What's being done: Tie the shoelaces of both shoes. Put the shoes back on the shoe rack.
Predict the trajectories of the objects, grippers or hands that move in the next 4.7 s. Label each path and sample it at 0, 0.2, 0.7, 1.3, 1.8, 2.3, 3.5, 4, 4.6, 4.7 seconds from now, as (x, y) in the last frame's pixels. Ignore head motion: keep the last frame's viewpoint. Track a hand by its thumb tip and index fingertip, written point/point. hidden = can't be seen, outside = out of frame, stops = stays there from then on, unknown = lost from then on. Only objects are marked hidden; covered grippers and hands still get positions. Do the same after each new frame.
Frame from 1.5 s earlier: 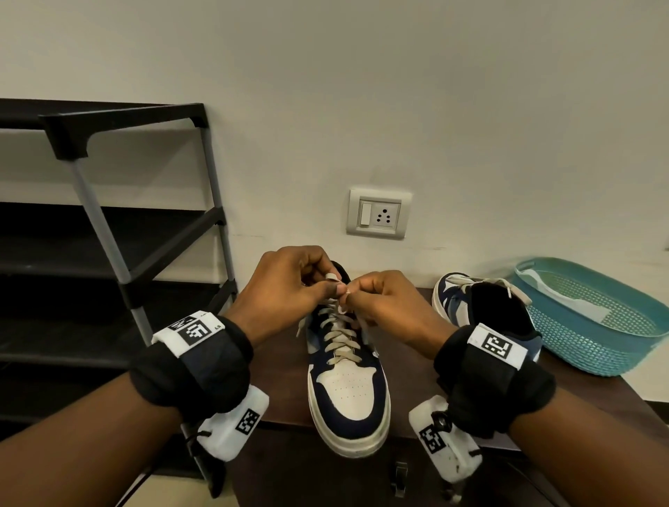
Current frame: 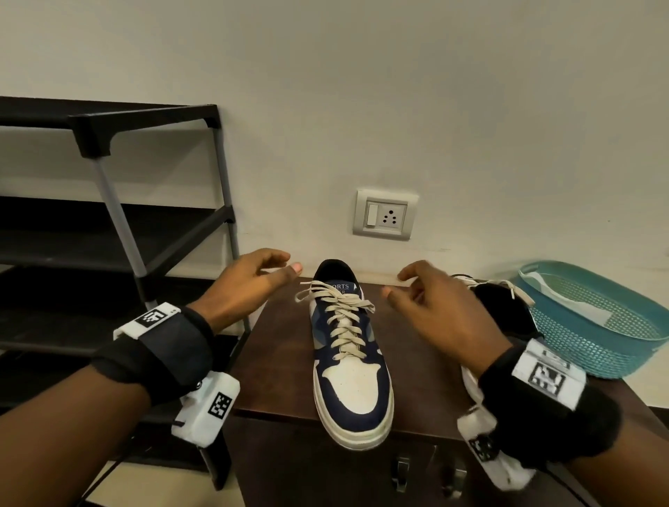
navy and white sneaker: (347, 353) (342, 353) (331, 341) (349, 334) (356, 334) (370, 331) (368, 327) (366, 312) outside outside
navy and white sneaker: (500, 319) (500, 319) (500, 319) (500, 319) (499, 342) (442, 336) (444, 315) (428, 265) outside outside
left hand: (298, 262)/(291, 252) (334, 287)/(334, 279) (333, 335)/(334, 300) (347, 296)/(343, 277) (334, 315)/(335, 326) (350, 312)/(350, 322) (364, 318)/(353, 329) (350, 320)/(349, 319) outside outside
right hand: (381, 285)/(395, 274) (310, 409)/(343, 350) (383, 336)/(396, 338) (447, 283)/(425, 262) (522, 329)/(514, 327) (464, 324)/(433, 307) (447, 322)/(443, 331) (458, 326)/(439, 325) outside outside

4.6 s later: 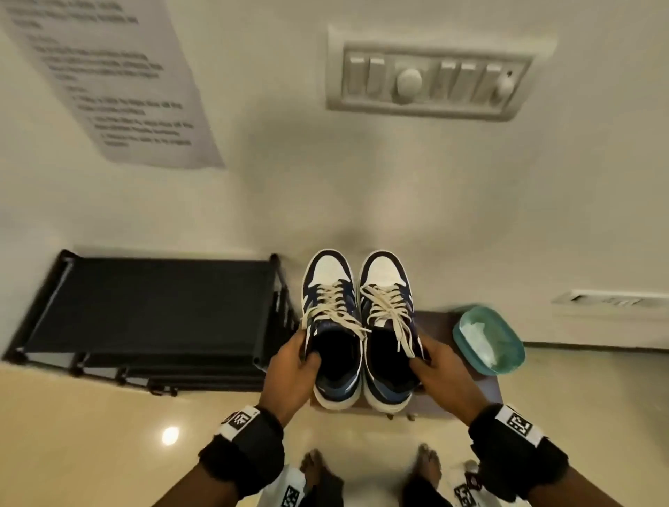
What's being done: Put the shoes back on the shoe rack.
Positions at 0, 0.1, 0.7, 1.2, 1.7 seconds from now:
navy and white sneaker: (332, 329) (306, 320) (184, 305) (72, 364) (45, 475)
navy and white sneaker: (388, 330) (361, 320) (220, 298) (61, 372) (77, 477)
left hand: (313, 354)/(323, 332) (285, 347)/(296, 323) (163, 336)/(171, 310) (43, 402)/(61, 365) outside/(34, 476)
right hand: (413, 362)/(395, 335) (394, 351)/(374, 322) (274, 322)/(257, 294) (144, 398)/(137, 357) outside/(98, 469)

